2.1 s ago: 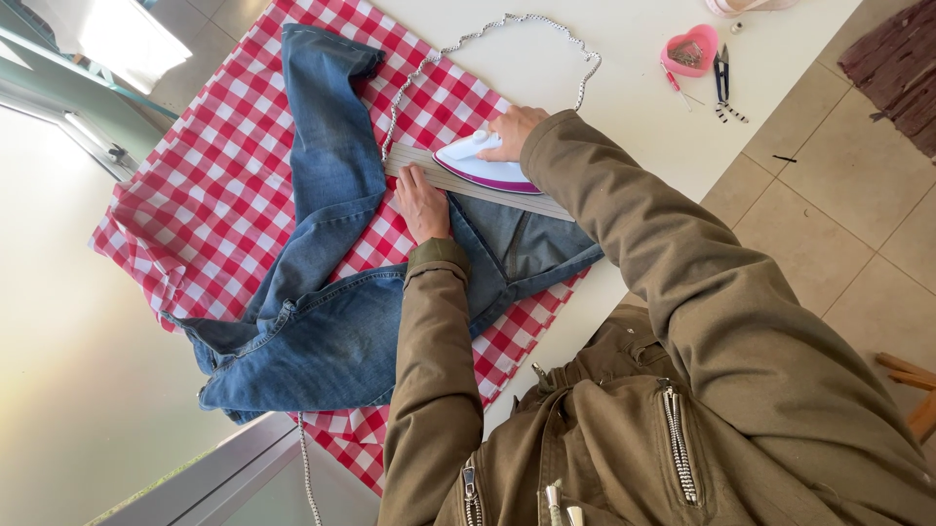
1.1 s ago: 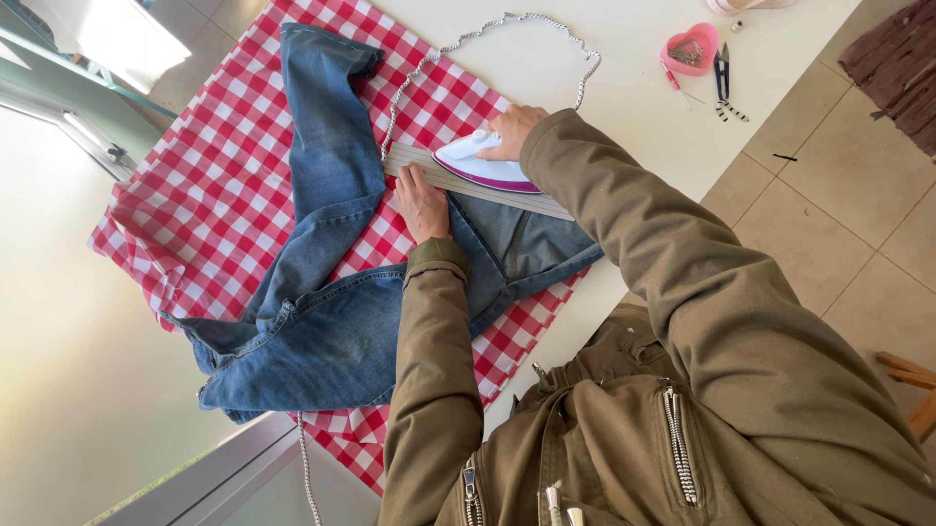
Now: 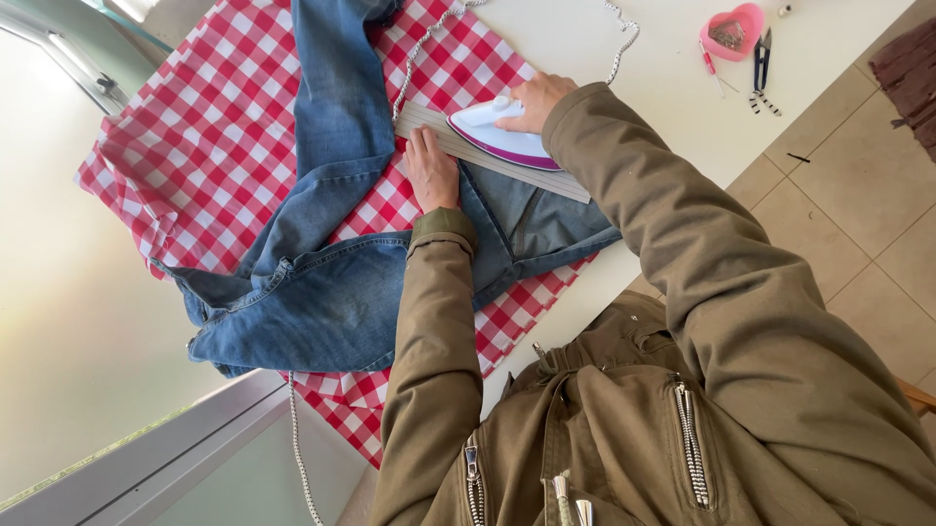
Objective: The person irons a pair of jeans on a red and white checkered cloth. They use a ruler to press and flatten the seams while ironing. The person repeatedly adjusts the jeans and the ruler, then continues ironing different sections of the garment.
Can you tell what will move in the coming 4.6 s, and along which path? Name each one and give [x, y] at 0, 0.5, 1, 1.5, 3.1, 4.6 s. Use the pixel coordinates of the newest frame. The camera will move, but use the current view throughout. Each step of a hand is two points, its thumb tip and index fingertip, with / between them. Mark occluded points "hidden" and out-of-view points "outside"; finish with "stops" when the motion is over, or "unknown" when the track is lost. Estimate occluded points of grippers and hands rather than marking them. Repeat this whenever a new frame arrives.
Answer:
white and purple iron: [509, 131] [508, 133] [509, 134] [515, 136] [693, 83] [638, 194]
blue jeans: [364, 259] [364, 259] [364, 259] [364, 259] [364, 259] [374, 288]
right hand: [498, 128]/[515, 100] [498, 128]/[513, 99] [498, 129]/[513, 104] [503, 138]/[512, 104] [727, 123]/[752, 112] [630, 212]/[651, 186]

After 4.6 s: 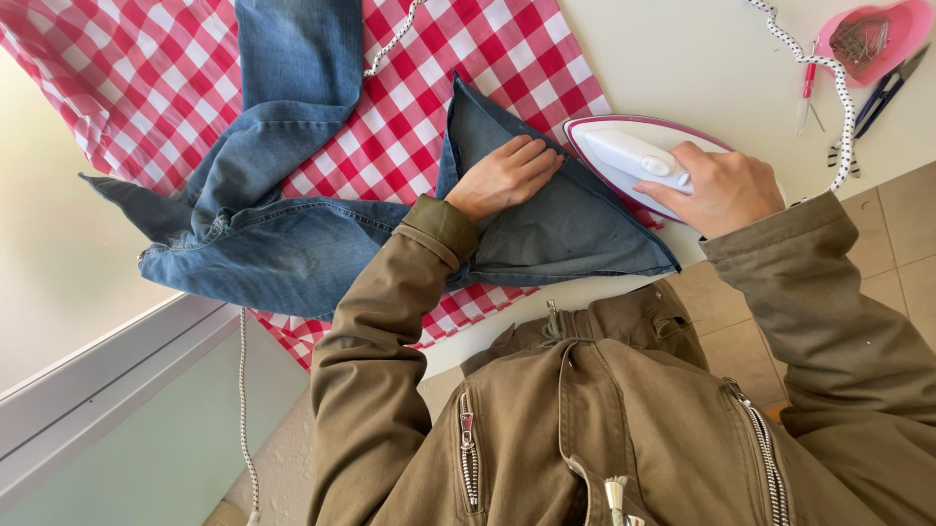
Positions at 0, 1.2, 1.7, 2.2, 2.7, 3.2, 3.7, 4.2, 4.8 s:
white and purple iron: [654, 167] [619, 157] [602, 153] [566, 138] [546, 130] [529, 116] [513, 102] [639, 32] [702, 43]
blue jeans: [336, 226] [328, 226] [327, 223] [322, 224] [319, 224] [326, 216] [326, 216] [326, 216] [359, 218]
left hand: [538, 170]/[557, 154] [493, 128]/[511, 108] [475, 112]/[481, 100] [461, 111]/[469, 93] [447, 108]/[456, 91] [450, 131]/[435, 99] [449, 110]/[439, 109] [463, 123]/[454, 110] [552, 179]/[580, 163]
right hand: [639, 188]/[671, 160] [598, 180]/[634, 149] [581, 169]/[619, 141] [546, 149]/[587, 124] [530, 139]/[569, 115] [518, 124]/[552, 93] [514, 114]/[548, 84] [656, 34]/[675, 15] [681, 83]/[697, 39]

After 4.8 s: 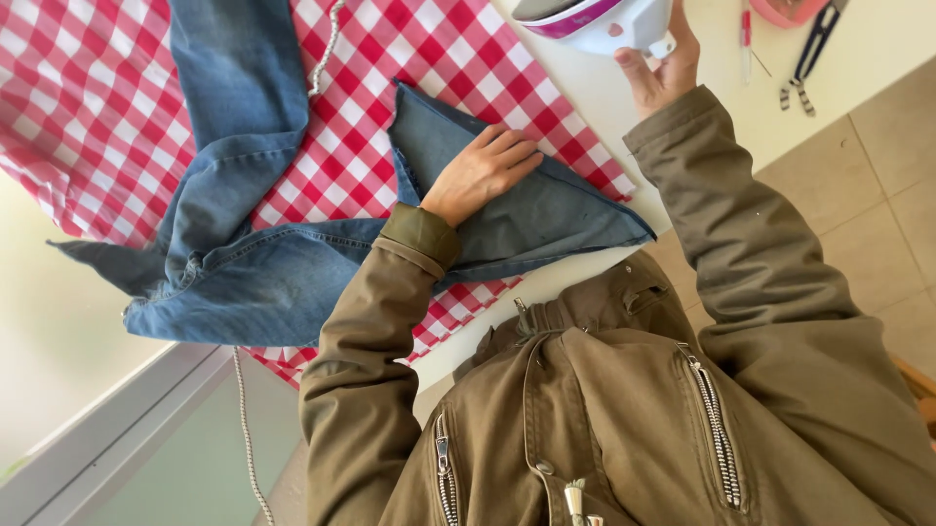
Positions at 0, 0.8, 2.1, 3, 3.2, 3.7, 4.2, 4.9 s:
white and purple iron: [603, 20] [594, 39] stops
blue jeans: [333, 245] [334, 257] [307, 232] stops
left hand: [512, 173]/[536, 152] [513, 176]/[531, 154] [486, 246]/[485, 216] [493, 132]/[502, 127] [493, 142]/[494, 144] [493, 155]/[493, 156] [472, 162]/[487, 139] [469, 194]/[475, 139]
right hand: [616, 54]/[626, 5] [612, 220]/[630, 207] [580, 194]/[594, 184] [579, 176]/[585, 166] [583, 184]/[586, 177] [584, 197]/[574, 187] [581, 207]/[558, 187] [579, 203]/[570, 197]

